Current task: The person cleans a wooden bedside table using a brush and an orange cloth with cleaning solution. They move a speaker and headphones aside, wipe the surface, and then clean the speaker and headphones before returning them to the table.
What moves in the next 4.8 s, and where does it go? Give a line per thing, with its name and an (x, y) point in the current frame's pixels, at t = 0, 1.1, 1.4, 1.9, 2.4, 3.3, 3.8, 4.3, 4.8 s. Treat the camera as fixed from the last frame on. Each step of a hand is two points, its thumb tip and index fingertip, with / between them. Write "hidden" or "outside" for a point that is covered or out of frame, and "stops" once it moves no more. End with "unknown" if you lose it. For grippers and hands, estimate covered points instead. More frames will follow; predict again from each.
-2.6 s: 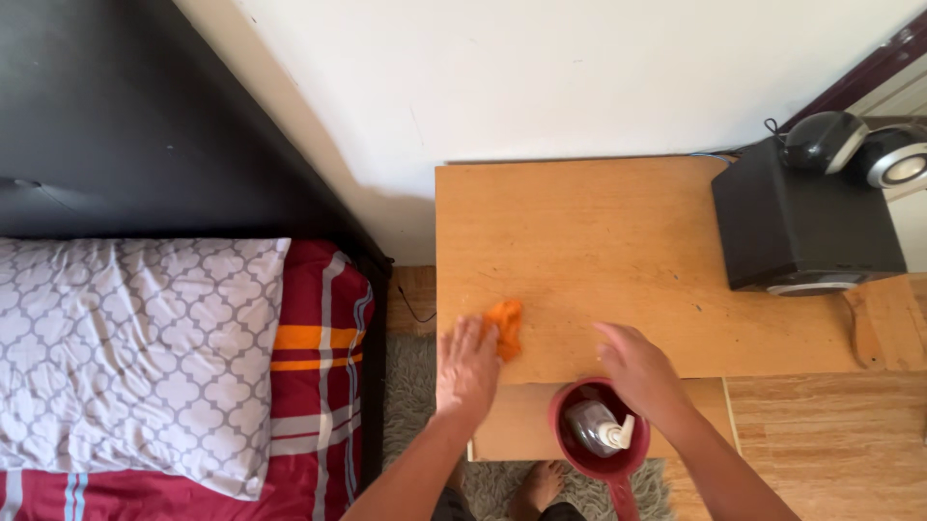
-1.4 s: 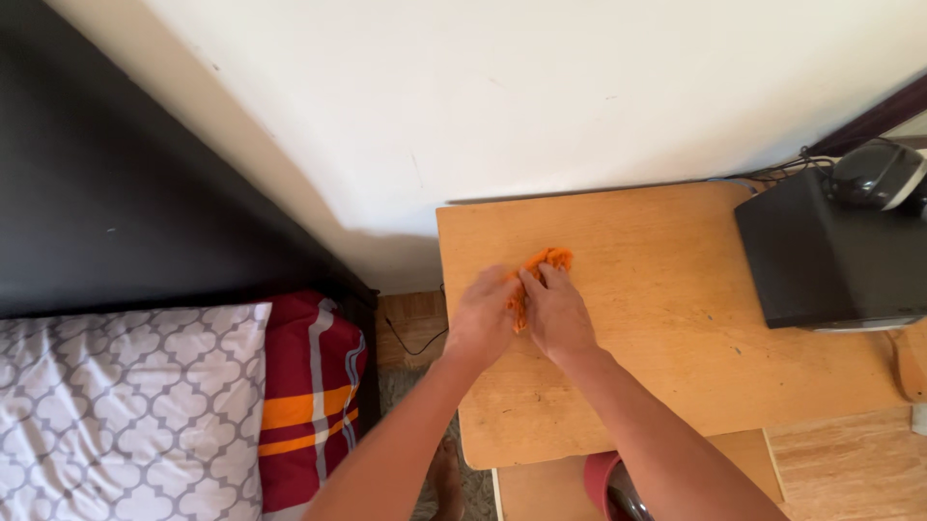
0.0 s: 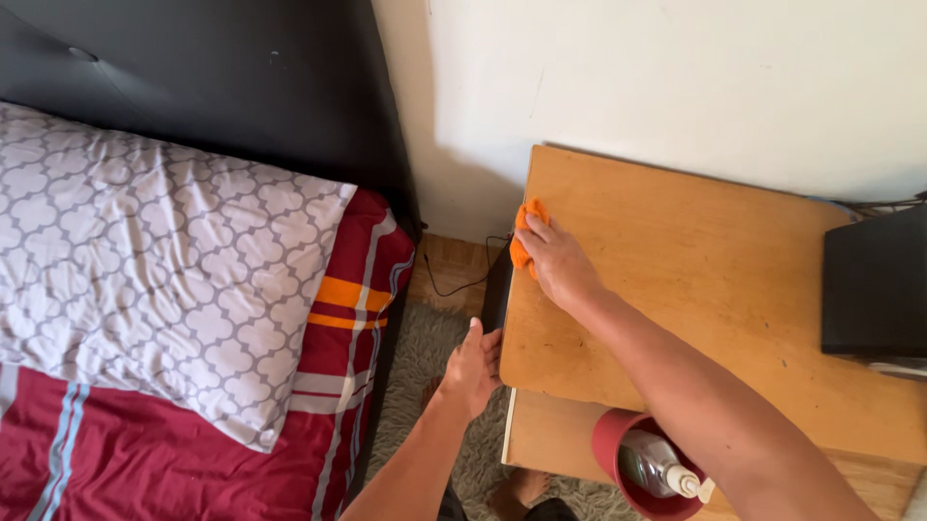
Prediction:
orange cloth: (527, 236) (708, 301) (622, 217) (723, 224) (604, 191) (679, 269) (754, 307) (713, 359) (758, 408)
red water dipper: (649, 463) (649, 463) (649, 463) (649, 463) (649, 463) (649, 463) (649, 463) (649, 463) (620, 472)
left hand: (474, 323)/(507, 332) (515, 340)/(515, 329) (517, 341)/(517, 333) (513, 345)/(508, 334) (511, 350)/(505, 334) (516, 338)/(510, 332) (516, 344)/(503, 326) (594, 439)/(573, 394) (581, 461)/(589, 433)
right hand: (534, 265)/(517, 238) (701, 303)/(701, 293) (608, 222)/(616, 206) (712, 231)/(723, 219) (605, 199)/(606, 182) (670, 275)/(656, 283) (742, 319)/(745, 294) (721, 387)/(710, 349) (753, 432)/(759, 396)

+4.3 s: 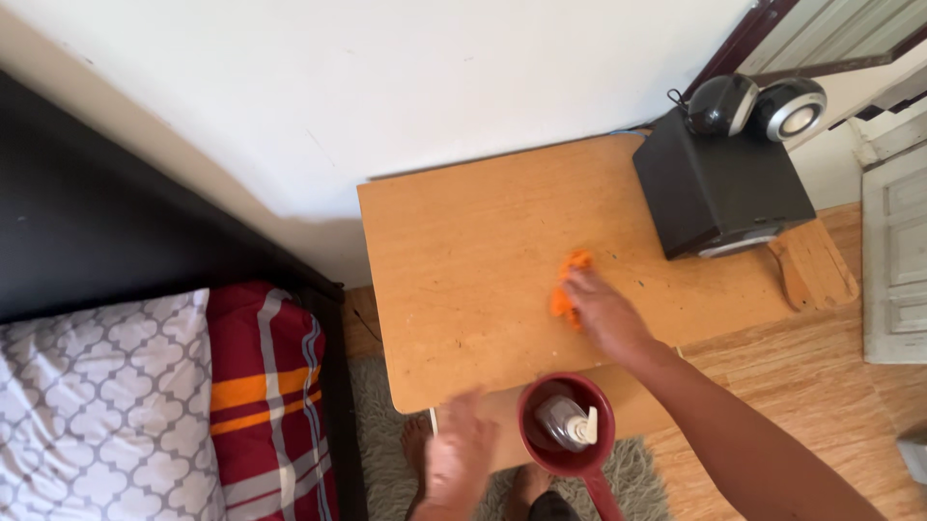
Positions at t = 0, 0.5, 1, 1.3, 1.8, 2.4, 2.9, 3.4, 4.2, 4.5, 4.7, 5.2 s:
orange cloth: (571, 289) (624, 313) (474, 308) (592, 334) (477, 329) (450, 348) (519, 342) (364, 390) (429, 339) (591, 254) (465, 283) (533, 233)
red water dipper: (566, 426) (534, 422) (499, 445) stops
clear pump bottle: (566, 423) (566, 423) (566, 423) (566, 423) (506, 403) (504, 457) stops
left hand: (489, 411)/(462, 379) (497, 433)/(497, 404) (462, 460)/(461, 426) (467, 431)/(439, 410) (522, 422)/(484, 379) (419, 431)/(395, 423) (396, 405)/(381, 390) (369, 423)/(374, 402) (399, 402)/(374, 391) (404, 397)/(381, 385) (407, 396)/(384, 384) (414, 397)/(390, 385)
right hand: (587, 311)/(564, 282) (629, 336)/(620, 303) (498, 330)/(472, 307) (602, 355)/(575, 326) (492, 363)/(472, 338) (474, 366)/(442, 356) (547, 350)/(506, 355) (400, 396)/(370, 406) (449, 364)/(426, 347) (582, 275)/(571, 255) (475, 288)/(471, 282) (534, 242)/(530, 252)

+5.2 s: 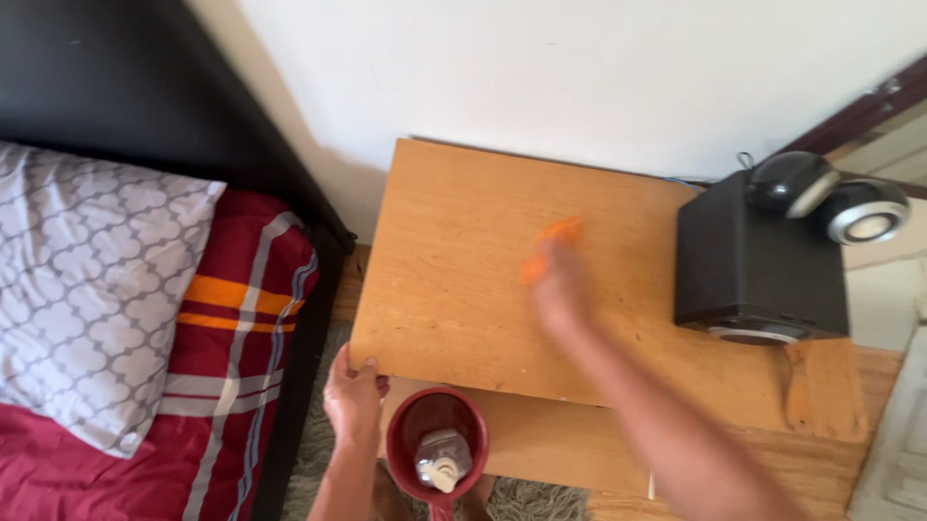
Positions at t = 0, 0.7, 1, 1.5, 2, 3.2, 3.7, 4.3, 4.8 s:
orange cloth: (550, 250) (607, 376) (626, 247) (699, 376) (603, 358) (580, 353) (633, 251) (637, 227) (596, 353)
left hand: (372, 361)/(355, 341) (367, 359)/(352, 341) (369, 363)/(352, 344) (369, 357)/(349, 338) (363, 354)/(345, 336) (439, 471)/(423, 456) (420, 439)/(403, 431) (360, 351)/(325, 330) (378, 343)/(338, 310)
right hand: (548, 260)/(541, 269) (601, 396)/(601, 356) (616, 275)/(622, 245) (674, 399)/(681, 367) (601, 389)/(597, 356) (572, 384)/(568, 346) (624, 277)/(629, 246) (628, 248)/(633, 221) (584, 379)/(591, 334)

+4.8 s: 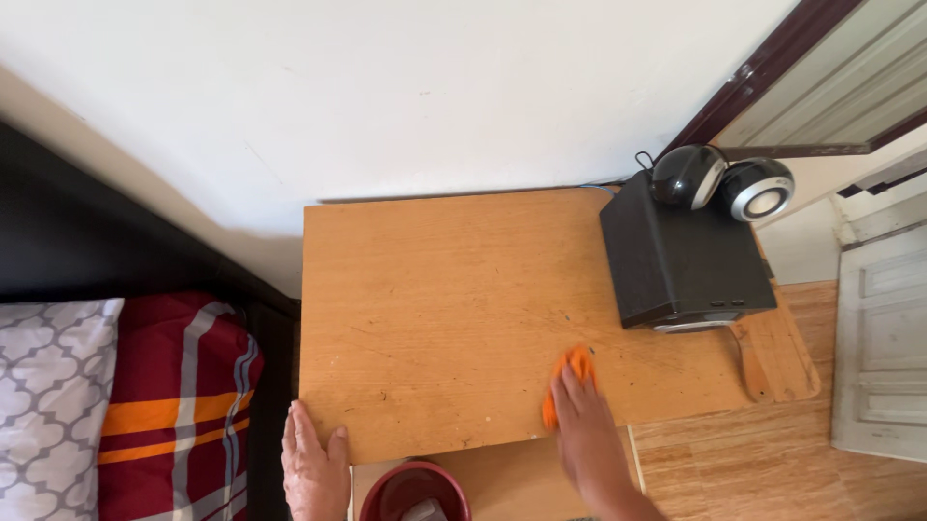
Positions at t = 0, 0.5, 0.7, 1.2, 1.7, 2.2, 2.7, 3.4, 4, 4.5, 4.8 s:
orange cloth: (568, 382) (516, 335) (551, 370) (470, 376) (464, 209) (484, 379) (309, 385) (314, 445) (582, 387) (615, 432) (601, 456)
red water dipper: (414, 496) (414, 496) (414, 496) (414, 496) (414, 496) (414, 496) (414, 496) (425, 504) (385, 504) stops
left hand: (341, 428)/(289, 404) (347, 425)/(297, 399) (351, 424)/(300, 397) (345, 432)/(295, 403) (349, 429)/(301, 398) (336, 434)/(298, 402) (286, 456)/(301, 431) outside outside outside (608, 495)/(559, 437)
right hand: (563, 412)/(558, 364) (526, 367)/(514, 335) (556, 386)/(549, 360) (482, 395)/(466, 369) (459, 229)/(458, 210) (498, 414)/(473, 374) (338, 413)/(304, 400) (360, 467)/(321, 469) (597, 399)/(572, 372) (655, 421)/(610, 399) (622, 456)/(587, 424)

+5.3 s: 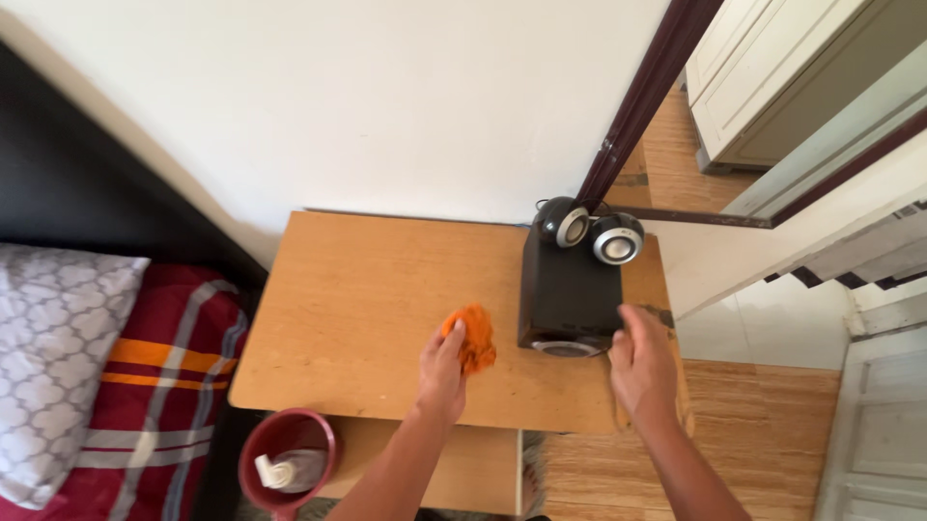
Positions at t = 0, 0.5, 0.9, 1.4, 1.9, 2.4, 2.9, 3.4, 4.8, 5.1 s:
orange cloth: (471, 339) (519, 255) (518, 253) (526, 214) (512, 309) (517, 313) (510, 221) (547, 189) (623, 288) (602, 287)
black box speaker: (571, 294) (571, 294) (571, 294) (571, 294) (571, 294) (571, 294) (571, 294) (571, 294) (571, 290) (553, 286)
round black and silver speaker: (562, 223) (562, 223) (562, 223) (562, 223) (562, 223) (562, 223) (562, 223) (552, 217) (457, 188) (457, 188)
left hand: (460, 322)/(474, 315) (524, 258)/(519, 246) (524, 264)/(525, 273) (529, 229)/(528, 218) (523, 322)/(523, 320) (523, 329)/(522, 316) (512, 216)/(519, 213) (552, 193)/(551, 194) (535, 232)/(521, 230) (523, 232)/(515, 222)
right hand: (612, 338)/(615, 310) (599, 301)/(623, 283) (602, 308)/(622, 286) (605, 310)/(624, 290) (605, 310)/(623, 288) (599, 314)/(624, 293) (557, 231)/(572, 188) (542, 245)/(573, 184) (647, 247)/(621, 250) (621, 245)/(595, 251)

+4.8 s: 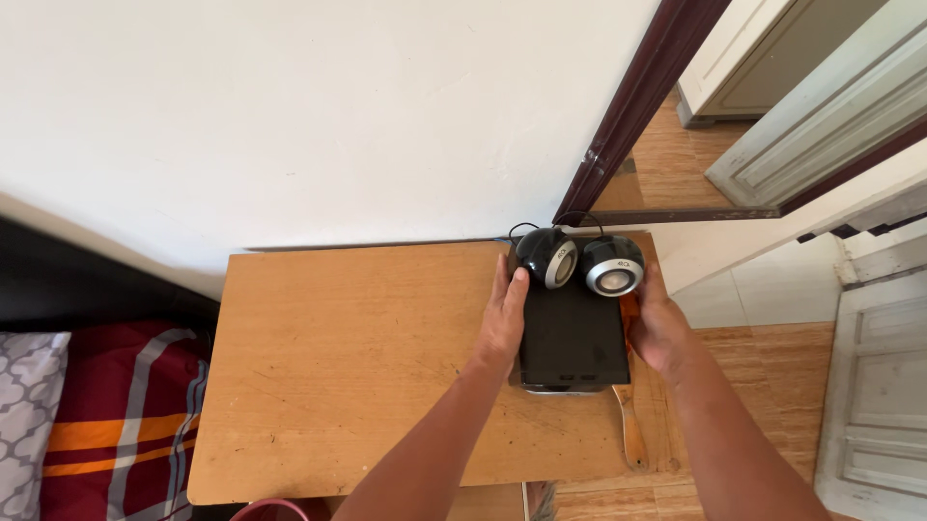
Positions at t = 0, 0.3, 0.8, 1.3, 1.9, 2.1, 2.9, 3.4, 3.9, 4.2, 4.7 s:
orange cloth: (630, 313) (605, 314) (523, 312) (530, 298) (501, 326) (496, 345) (496, 310) (531, 259) (465, 319) (459, 298) (569, 240)
black box speaker: (571, 327) (549, 328) (467, 326) (457, 330) (457, 330) (457, 330) (442, 320) (438, 320) (404, 323) (391, 321) (384, 321)
round black and silver speaker: (611, 266) (611, 266) (611, 266) (611, 266) (480, 246) (477, 247) (452, 252) stops
left hand: (521, 270)/(504, 257) (507, 274)/(496, 252) (412, 272)/(417, 258) (439, 282)/(402, 243) (487, 271)/(481, 220) (488, 275)/(482, 221) (395, 328)/(381, 316) (384, 363)/(375, 342) (346, 351)/(352, 334) (329, 355)/(337, 339) (471, 408)/(457, 391)
right hand: (654, 265)/(622, 265) (624, 267)/(592, 268) (532, 256)/(504, 260) (546, 269)/(532, 252) (511, 336)/(503, 309) (505, 331)/(498, 308) (506, 308)/(500, 283) (545, 270)/(537, 250) (469, 298)/(455, 269) (467, 287)/(458, 258) (574, 251)/(567, 239)

